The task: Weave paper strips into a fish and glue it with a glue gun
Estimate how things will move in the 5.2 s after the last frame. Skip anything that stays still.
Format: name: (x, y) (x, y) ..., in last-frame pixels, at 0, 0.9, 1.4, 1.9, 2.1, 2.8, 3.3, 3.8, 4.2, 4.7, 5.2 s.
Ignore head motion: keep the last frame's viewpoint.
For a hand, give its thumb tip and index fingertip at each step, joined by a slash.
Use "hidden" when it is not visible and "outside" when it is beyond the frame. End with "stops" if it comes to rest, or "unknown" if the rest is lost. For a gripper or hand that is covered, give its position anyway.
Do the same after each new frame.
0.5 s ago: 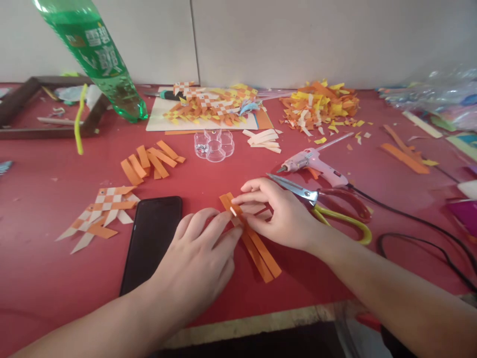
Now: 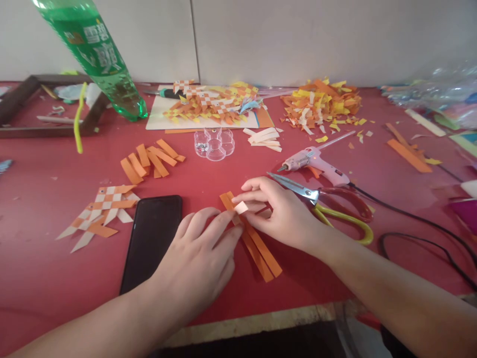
left hand: (229, 243)/(241, 227) (229, 247)/(241, 228) (229, 247)/(245, 224) (226, 246)/(240, 224) (228, 246)/(241, 223) (231, 246)/(243, 223) (231, 248)/(242, 225) (230, 246)/(243, 227) (230, 246)/(243, 226) (229, 247)/(246, 229) (240, 249)/(248, 225)
right hand: (246, 213)/(244, 194) (251, 213)/(245, 193) (247, 210)/(244, 187) (248, 215)/(242, 189) (247, 214)/(240, 184) (250, 213)/(245, 165) (247, 217)/(247, 160) (268, 218)/(260, 220) (255, 226)/(244, 227) (254, 225)/(241, 225) (257, 223)/(241, 224)

